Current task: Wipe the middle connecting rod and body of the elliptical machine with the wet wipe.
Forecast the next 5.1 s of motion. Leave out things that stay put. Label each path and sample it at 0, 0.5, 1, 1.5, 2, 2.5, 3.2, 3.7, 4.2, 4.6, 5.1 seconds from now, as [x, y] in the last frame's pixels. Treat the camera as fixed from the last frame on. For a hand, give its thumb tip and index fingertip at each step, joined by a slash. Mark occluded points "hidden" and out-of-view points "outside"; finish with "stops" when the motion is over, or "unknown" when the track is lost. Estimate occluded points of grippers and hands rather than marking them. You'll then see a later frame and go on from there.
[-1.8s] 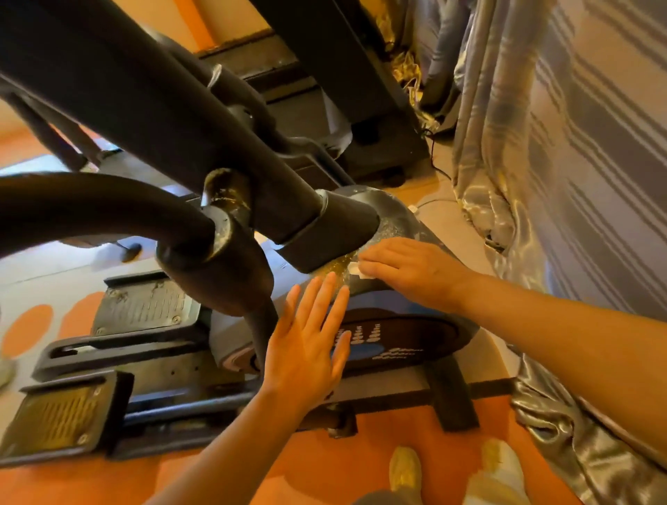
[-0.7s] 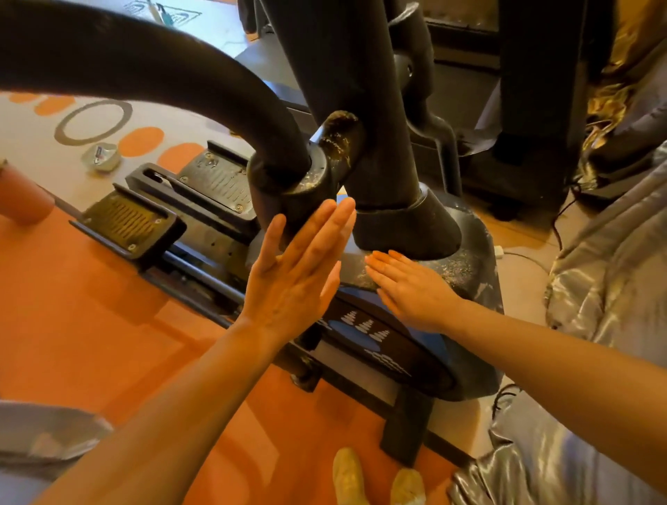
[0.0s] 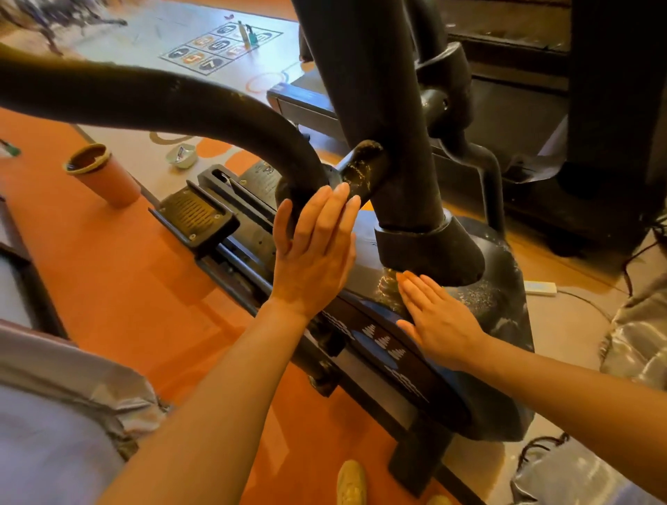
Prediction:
white wet wipe: hidden [380, 277] [380, 278] [372, 260] [369, 263] [366, 266] [377, 270] [401, 271] [465, 285] [450, 282] [444, 293]
left hand: [345, 229]/[348, 193] [345, 230]/[347, 197] [342, 228]/[347, 196] [345, 228]/[349, 199] [344, 228]/[349, 199] [345, 229]/[348, 200] [342, 230]/[345, 198] [342, 229]/[348, 196] [341, 235]/[345, 194] [395, 317]/[389, 282] [386, 322]/[383, 283]
right hand: [399, 317]/[407, 287] [387, 309]/[384, 286] [375, 307]/[365, 284] [356, 284]/[358, 258] [359, 285]/[359, 260] [359, 293]/[349, 280] [355, 305]/[358, 277] [392, 305]/[392, 290] [448, 325]/[441, 292] [454, 316]/[438, 288] [399, 322]/[389, 296]

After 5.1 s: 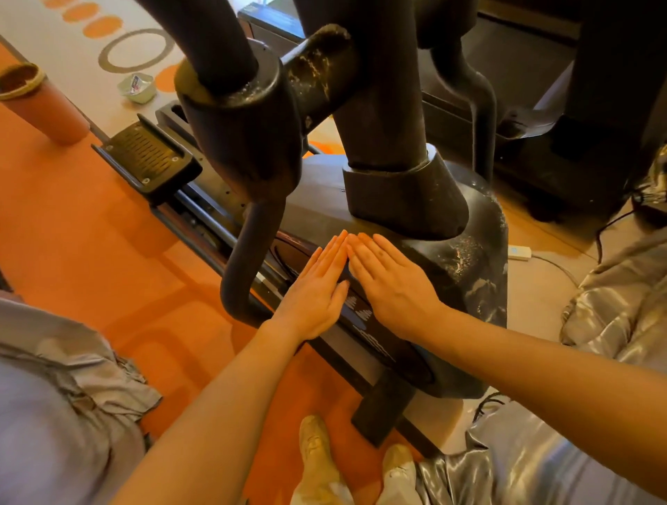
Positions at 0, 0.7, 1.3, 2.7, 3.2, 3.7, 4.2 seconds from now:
white wet wipe: [419, 248] [409, 266] [461, 241] [499, 216] [462, 194] [442, 147] [406, 168]
left hand: [350, 279]/[350, 234] [383, 278]/[370, 239] [415, 283]/[399, 242] [432, 280]/[411, 237] [435, 274]/[410, 234] [434, 274]/[406, 237] [434, 274]/[397, 242]
right hand: [365, 280]/[356, 250] [413, 274]/[423, 237] [447, 284]/[448, 249] [490, 234]/[508, 205] [449, 235]/[449, 193] [432, 206]/[426, 162] [426, 212]/[393, 191]

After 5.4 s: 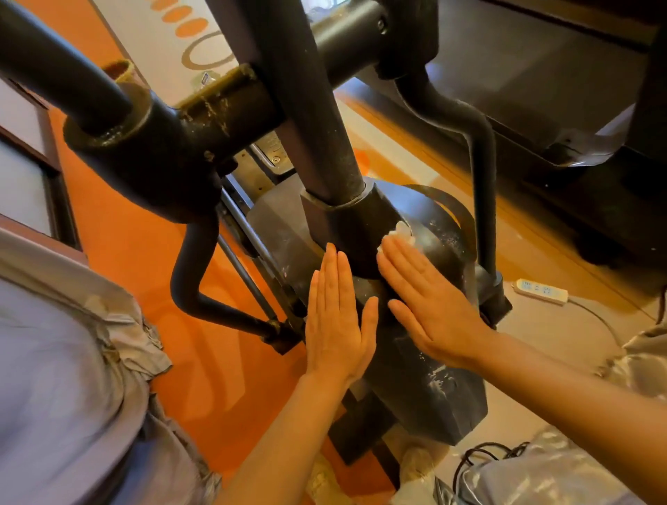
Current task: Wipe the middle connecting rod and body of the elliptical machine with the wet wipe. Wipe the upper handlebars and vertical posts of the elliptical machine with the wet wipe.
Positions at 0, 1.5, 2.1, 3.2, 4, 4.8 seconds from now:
white wet wipe: [399, 234] [352, 192] [359, 189] [349, 204] [362, 199] [321, 153]
left hand: [371, 291]/[340, 249] [376, 292]/[343, 248] [374, 292]/[344, 250] [372, 294]/[341, 249] [377, 276]/[342, 233] [381, 275]/[345, 230]
right hand: [387, 291]/[382, 244] [351, 239]/[333, 213] [359, 225]/[344, 203] [356, 224]/[346, 203] [372, 213]/[360, 191] [339, 132]/[307, 121]

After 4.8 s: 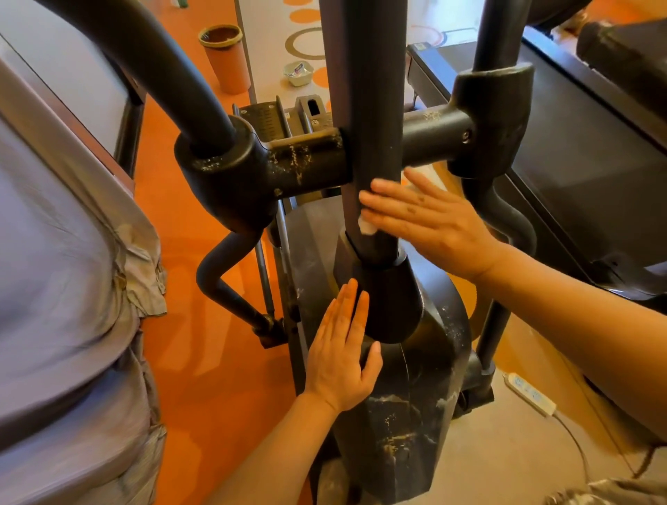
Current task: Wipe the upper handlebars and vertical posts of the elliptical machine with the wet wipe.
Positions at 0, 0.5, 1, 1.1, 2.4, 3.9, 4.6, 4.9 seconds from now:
white wet wipe: [368, 224] [360, 250] [347, 211] [348, 232] outside [342, 41] [310, 95] [299, 114]
left hand: [379, 339]/[363, 288] [379, 337]/[362, 287] [386, 331]/[365, 283] [394, 327]/[366, 278] [373, 205]/[391, 139] [370, 205]/[372, 113] [295, 217]/[295, 142] [255, 220]/[246, 143]
right hand: [391, 210]/[366, 196] [386, 280]/[362, 251] [379, 235]/[351, 208] [384, 256]/[354, 236] outside [396, 98]/[350, 80] [385, 141]/[320, 79] [315, 179]/[280, 109]

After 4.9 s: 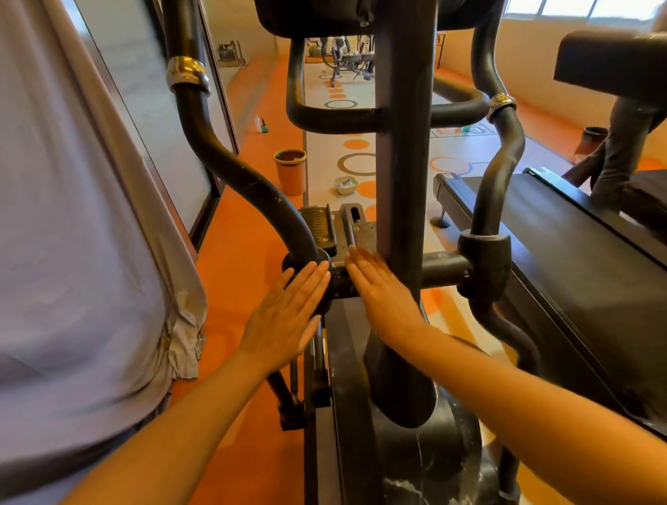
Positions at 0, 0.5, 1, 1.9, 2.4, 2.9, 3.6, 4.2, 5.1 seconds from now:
white wet wipe: [356, 252] [357, 254] [343, 260] [343, 261] [371, 264] [364, 270] [370, 259] [369, 255] [359, 257]
right hand: [361, 290]/[346, 249] [362, 298]/[359, 257] [338, 298]/[343, 264] [334, 304]/[341, 267] [365, 308]/[369, 270] [356, 317]/[356, 276] [371, 310]/[368, 266] [358, 295]/[365, 253] [362, 299]/[355, 257]

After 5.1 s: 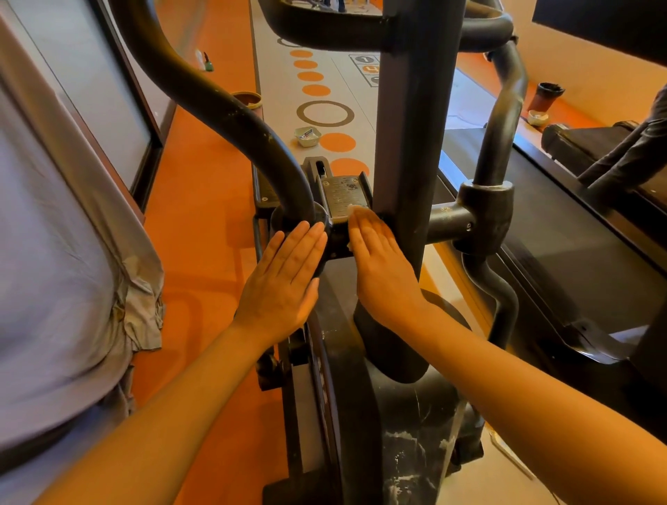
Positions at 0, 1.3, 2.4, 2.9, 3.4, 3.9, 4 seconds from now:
white wet wipe: [356, 210] [303, 230] [288, 194] [266, 164] [233, 128] [163, 89] [173, 93]
left hand: [315, 274]/[321, 228] [279, 272]/[271, 225] [301, 283]/[287, 230] [303, 268]/[296, 216] [295, 262]/[303, 218] [297, 271]/[301, 221] [299, 271]/[300, 219]
right hand: [360, 258]/[352, 211] [300, 272]/[285, 232] [293, 218]/[289, 167] [290, 207]/[263, 177] [264, 170]/[230, 144] [177, 91]/[148, 49] [195, 100]/[165, 52]

